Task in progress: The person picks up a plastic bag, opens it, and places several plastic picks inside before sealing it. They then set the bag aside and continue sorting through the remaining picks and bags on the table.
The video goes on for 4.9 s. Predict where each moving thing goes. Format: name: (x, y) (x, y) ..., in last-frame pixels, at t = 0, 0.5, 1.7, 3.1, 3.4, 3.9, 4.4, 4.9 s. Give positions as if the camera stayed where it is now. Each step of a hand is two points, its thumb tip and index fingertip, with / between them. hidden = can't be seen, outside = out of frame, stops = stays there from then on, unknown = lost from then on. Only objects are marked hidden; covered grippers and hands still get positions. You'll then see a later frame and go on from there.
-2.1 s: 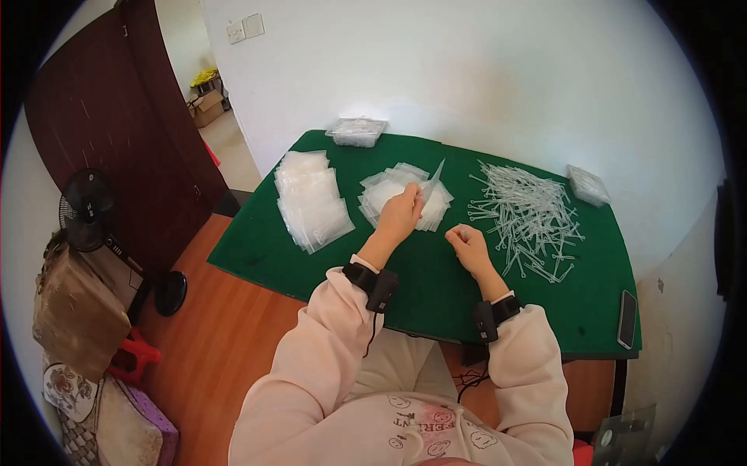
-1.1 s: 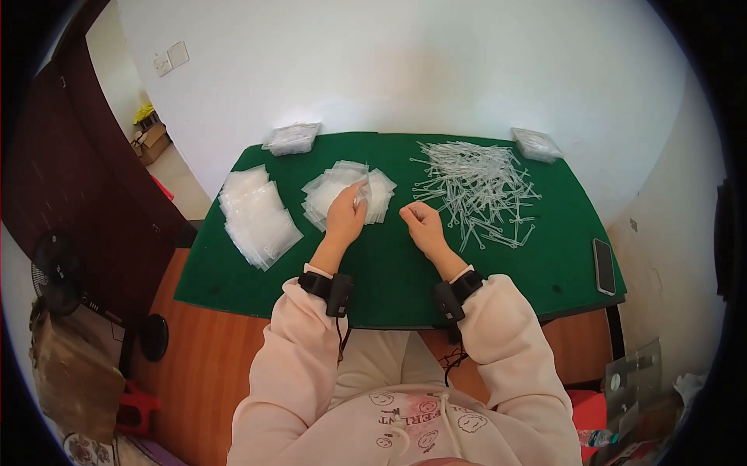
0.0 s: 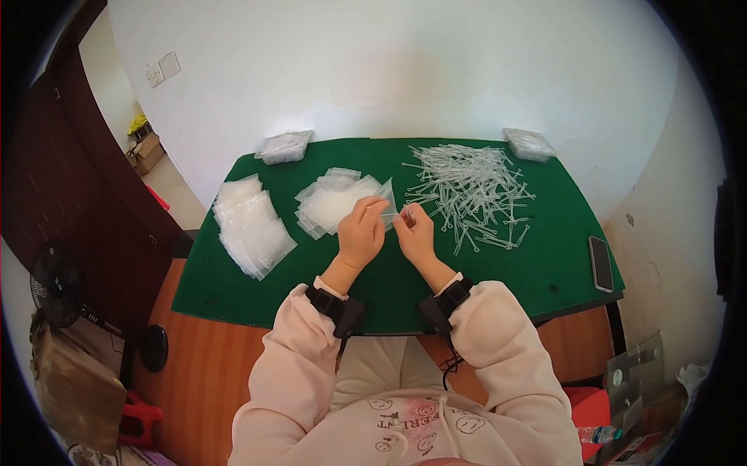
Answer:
clear zip bag: (389, 204) (392, 212) (388, 228) (390, 229) (373, 215) (387, 255) stops
bunch of clear plastic picks: hidden hidden hidden hidden hidden (430, 218) (409, 231) (392, 242)
left hand: (378, 219)/(387, 201) (391, 231)/(398, 212) (396, 238)/(395, 214) (396, 245)/(397, 209) (392, 229)/(379, 202) (406, 257)/(410, 240) (410, 258)/(408, 237) (408, 255)/(408, 231)
right hand: (394, 218)/(401, 220) (396, 217)/(398, 218) (387, 227)/(396, 226) (387, 228)/(394, 227) (401, 213)/(405, 221) (448, 193)/(429, 206) (417, 205)/(411, 223) (402, 212)/(398, 216)

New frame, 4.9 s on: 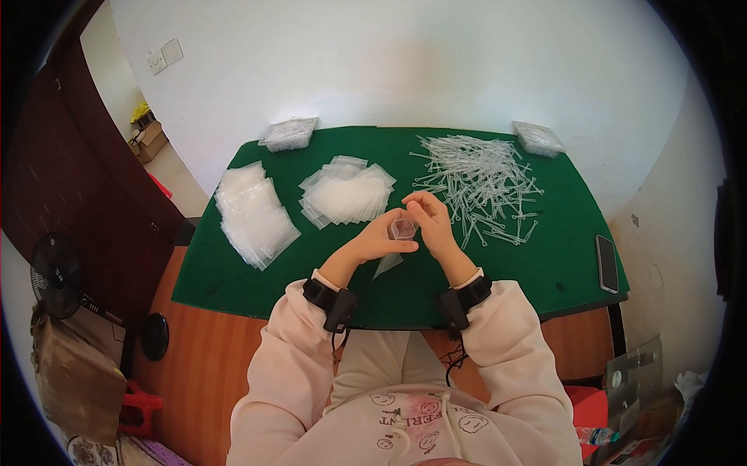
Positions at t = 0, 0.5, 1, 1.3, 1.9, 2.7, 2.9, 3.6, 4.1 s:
clear zip bag: (394, 247) (382, 228) (398, 203) (383, 197) (382, 193) (391, 211) (391, 214) (386, 234) (387, 253)
bunch of clear plastic picks: (399, 233) (384, 236) (405, 206) (387, 198) (385, 194) (393, 226) (393, 229) (386, 243) (386, 257)
left hand: (415, 247)/(415, 222) (387, 207)/(387, 187) (394, 217)/(399, 212) (388, 210)/(393, 207) (391, 209)/(395, 206) (393, 215)/(394, 208) (393, 214)/(395, 208) (385, 204)/(387, 211) (395, 215)/(390, 223)
right hand: (410, 203)/(405, 207) (393, 223)/(388, 219) (406, 204)/(405, 205) (408, 204)/(406, 207) (404, 208)/(403, 212) (401, 215)/(403, 216) (401, 214)/(401, 214) (406, 208)/(407, 213) (398, 221)/(401, 225)

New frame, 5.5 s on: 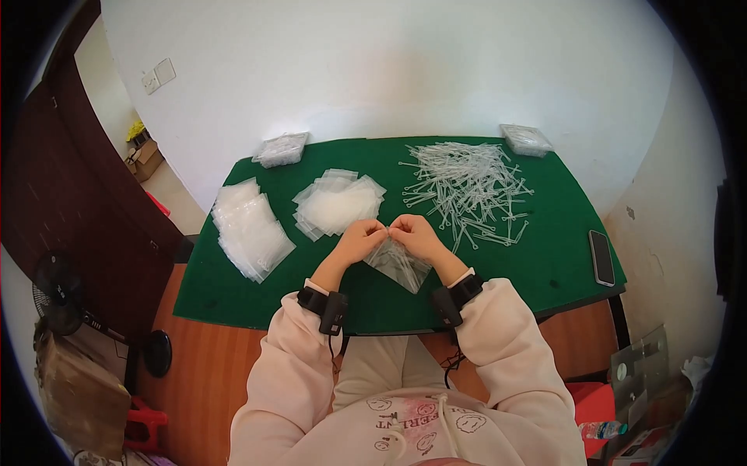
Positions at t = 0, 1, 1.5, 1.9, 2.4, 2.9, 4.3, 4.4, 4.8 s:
right hand: (390, 231)/(391, 233) (398, 228)/(400, 228) (400, 229)/(403, 227) (393, 236)/(395, 234) (401, 232)/(403, 230) (405, 226)/(407, 227) (390, 233)/(394, 239) (390, 234)/(394, 240) (398, 231)/(402, 235)

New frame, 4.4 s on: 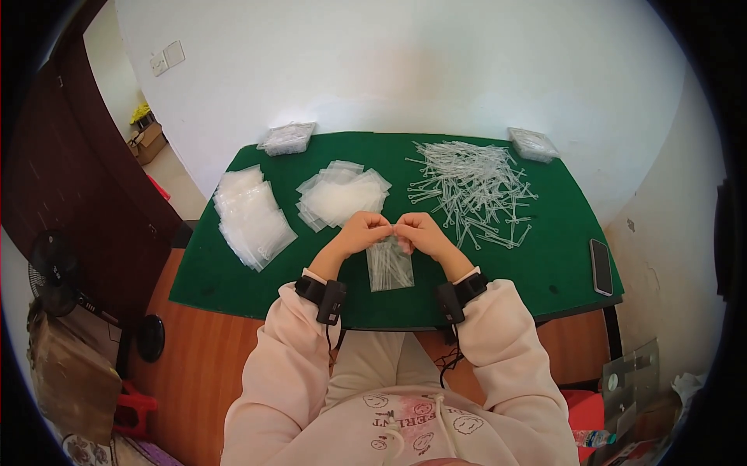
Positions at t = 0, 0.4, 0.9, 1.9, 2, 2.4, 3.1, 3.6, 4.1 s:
clear zip bag: (390, 262) (391, 251) (394, 263) (397, 248) (396, 246) (390, 253) (388, 246) (398, 259) (404, 239)
bunch of clear plastic picks: (390, 266) (391, 258) (394, 267) (397, 254) (396, 252) (390, 258) (386, 251) (398, 262) (403, 245)
left hand: (391, 230)/(388, 234) (379, 224)/(379, 222) (386, 233)/(385, 223) (377, 227)/(373, 227) (376, 226)/(373, 227) (384, 223)/(384, 223) (375, 219)/(374, 221) (390, 227)/(388, 230) (381, 220)/(378, 223)
right hand: (394, 229)/(397, 236) (401, 227)/(405, 231) (396, 235)/(400, 236) (408, 222)/(411, 223) (408, 221)/(411, 222) (398, 230)/(399, 229) (405, 224)/(407, 225) (395, 223)/(395, 223) (412, 210)/(411, 210)

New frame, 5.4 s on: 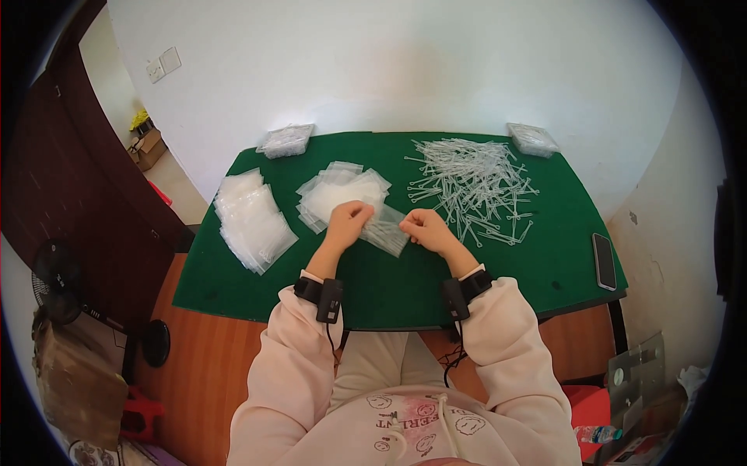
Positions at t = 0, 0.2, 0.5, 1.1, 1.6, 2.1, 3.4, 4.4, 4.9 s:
clear zip bag: (384, 230) (392, 222) (375, 244) (266, 247) stops
bunch of clear plastic picks: (384, 234) (396, 226) (380, 248) (269, 250) hidden hidden hidden hidden hidden
left hand: (375, 214)/(372, 222) (373, 213)/(371, 221) (356, 236)/(350, 239) (249, 246)/(236, 238) (360, 218)/(349, 188) (359, 209)/(337, 191) (369, 213)/(361, 187) (409, 240)/(410, 227) (401, 235)/(405, 232)
right hand: (403, 223)/(405, 227) (412, 208)/(413, 214) (409, 212)/(410, 219) (402, 217)/(404, 221) (398, 230)/(401, 226) (428, 210)/(448, 190) (402, 265)/(407, 232) unknown

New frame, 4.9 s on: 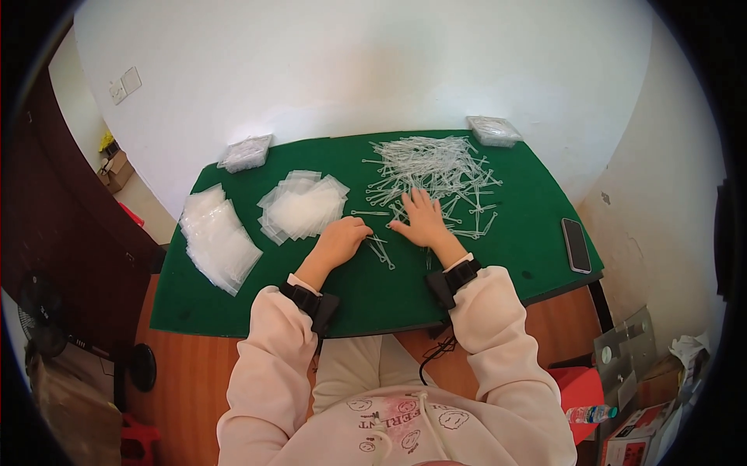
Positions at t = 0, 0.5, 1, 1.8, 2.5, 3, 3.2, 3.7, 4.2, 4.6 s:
clear plastic pick: (376, 249) (371, 243) (369, 222) (354, 213) hidden hidden hidden hidden hidden hidden
clear plastic pick: hidden (385, 232) (385, 232) (385, 232) (385, 232) (385, 232) (385, 232) (388, 228) (388, 222) (376, 214)
left hand: (363, 237)/(366, 234) (355, 232)/(355, 231) (357, 222)/(354, 219) (328, 199)/(335, 198) (374, 254)/(380, 248) (368, 227)/(366, 228) (360, 216)/(364, 224) (376, 223)/(370, 225) (375, 229)/(374, 227) (367, 218)/(375, 219)
right hand: (391, 229)/(402, 197) (401, 229)/(399, 222) (398, 218)/(400, 216) (402, 252)/(398, 251) (399, 213)/(396, 211) (397, 209)/(394, 203) (391, 214)/(386, 208) (403, 204)/(405, 207) (407, 218)/(411, 217) (398, 208)/(399, 207)

